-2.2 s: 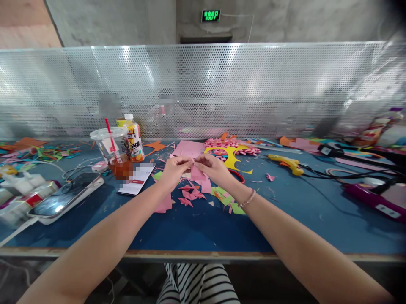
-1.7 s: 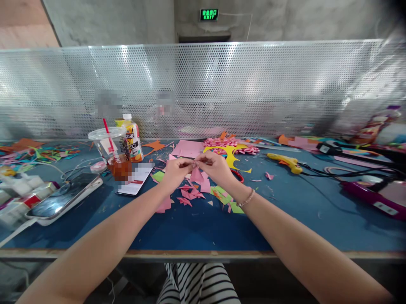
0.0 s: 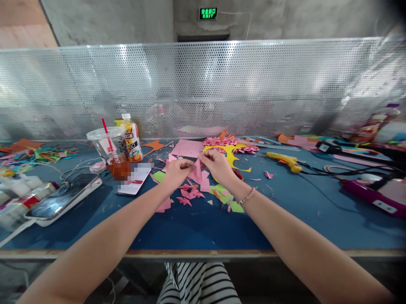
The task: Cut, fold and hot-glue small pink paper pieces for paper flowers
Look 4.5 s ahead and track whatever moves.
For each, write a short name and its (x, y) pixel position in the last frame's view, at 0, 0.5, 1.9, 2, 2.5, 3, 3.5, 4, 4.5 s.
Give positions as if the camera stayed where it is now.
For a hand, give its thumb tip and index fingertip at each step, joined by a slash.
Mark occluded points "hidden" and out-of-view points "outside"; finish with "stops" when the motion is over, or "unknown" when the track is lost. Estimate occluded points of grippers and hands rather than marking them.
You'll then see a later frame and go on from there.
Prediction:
small pink paper piece: (197, 169) (196, 167) (191, 163) (191, 162) (191, 163) (191, 158) (192, 159) (191, 165) (197, 166)
left hand: (195, 167)/(197, 166) (194, 165)/(198, 162) (189, 160)/(191, 156) (188, 159)/(190, 155) (187, 159)/(189, 155) (186, 155)/(186, 153) (192, 164)/(189, 159) (190, 159)/(189, 156) (195, 165)/(191, 164)
right hand: (199, 156)/(200, 161) (199, 156)/(201, 161) (192, 164)/(196, 167) (193, 164)/(196, 167) (193, 163)/(197, 166) (199, 156)/(197, 161) (200, 158)/(199, 152) (204, 162)/(197, 162) (200, 159)/(199, 155)

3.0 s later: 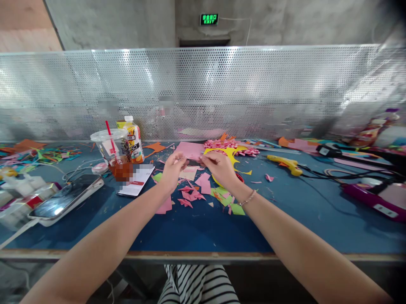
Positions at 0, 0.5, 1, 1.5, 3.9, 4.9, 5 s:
small pink paper piece: (193, 160) (193, 161) (192, 167) (198, 168) (193, 162) (176, 152) (175, 152)
scissors with yellow and red handles: (226, 176) (226, 176) (226, 176) (226, 176) (217, 174) (207, 164) (205, 164)
left hand: (188, 157)/(187, 155) (193, 166)/(191, 161) (192, 161)/(190, 158) (196, 167)/(193, 166) (193, 167)/(189, 166) (180, 156)/(179, 158) (180, 156)/(178, 159)
right hand: (201, 158)/(198, 163) (201, 160)/(200, 155) (205, 165)/(198, 164) (201, 161)/(200, 157) (209, 170)/(211, 170) (200, 166)/(203, 167) (199, 169)/(203, 169)

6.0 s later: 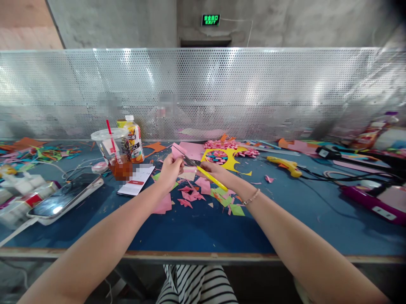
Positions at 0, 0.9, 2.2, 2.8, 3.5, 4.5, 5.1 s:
left hand: (183, 161)/(180, 161) (185, 161)/(182, 162) (189, 159)/(183, 163) (193, 161)/(187, 166) (185, 157)/(186, 159) (185, 159)/(185, 162) (184, 159)/(184, 162)

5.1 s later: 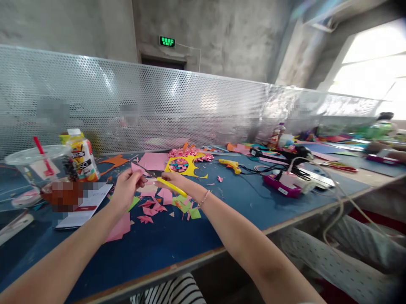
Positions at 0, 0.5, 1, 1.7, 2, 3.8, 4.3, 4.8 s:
small pink paper piece: (138, 170) (140, 169) (140, 170) (139, 170) (140, 170) (154, 182) (154, 178) (157, 176)
scissors with yellow and red handles: (160, 180) (161, 178) (162, 179) (160, 180) (160, 179) (182, 171) (188, 177) (188, 177)
left hand: (143, 172)/(143, 175) (145, 172)/(145, 175) (146, 172)/(146, 175) (145, 172)/(145, 175) (147, 172)/(146, 175) (160, 186)/(151, 188) (156, 178)/(153, 182) (155, 176)/(156, 176)
right hand: (153, 184)/(163, 185) (158, 181)/(162, 182) (158, 183)/(162, 183) (154, 182)/(161, 187) (157, 181)/(162, 185) (182, 174)/(180, 167) (157, 179)/(158, 182) (156, 178)/(161, 180)

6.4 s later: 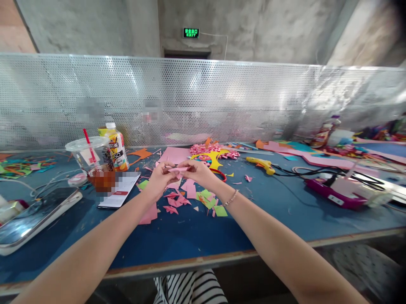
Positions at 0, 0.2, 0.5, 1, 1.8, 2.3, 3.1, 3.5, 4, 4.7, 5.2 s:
left hand: (180, 171)/(175, 167) (179, 170)/(176, 168) (179, 169)/(177, 170) (179, 170)/(177, 170) (178, 169)/(175, 169) (179, 169)/(176, 170) (180, 169)/(177, 170) (180, 169)/(176, 170) (180, 169)/(176, 170) (176, 165)/(174, 163) (174, 164)/(173, 164)
right hand: (181, 173)/(177, 168) (182, 173)/(179, 166) (181, 172)/(179, 166) (180, 173)/(178, 168) (183, 167)/(182, 166) (185, 162)/(186, 164) (185, 162)/(187, 165) (187, 160)/(188, 165) (187, 160)/(184, 164) (183, 164)/(184, 164) (182, 164)/(183, 165)

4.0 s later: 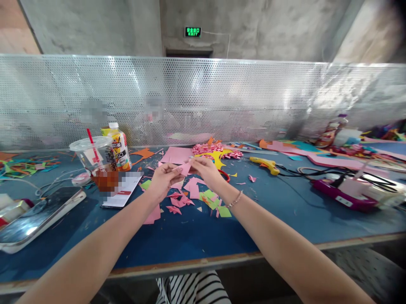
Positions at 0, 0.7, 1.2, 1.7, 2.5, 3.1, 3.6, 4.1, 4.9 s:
left hand: (183, 169)/(179, 170) (179, 165)/(178, 163) (178, 164)/(176, 164) (176, 164)/(175, 164) (181, 168)/(180, 170) (182, 170)/(183, 171) (182, 177)/(185, 177) (185, 173)/(183, 172) (187, 174)/(184, 174)
right hand: (190, 160)/(187, 164) (186, 164)/(187, 165) (186, 164)/(187, 165) (185, 165)/(186, 165) (184, 167)/(183, 166) (186, 170)/(185, 173) (185, 176)/(185, 177) (189, 168)/(192, 169) (187, 170)/(187, 173)

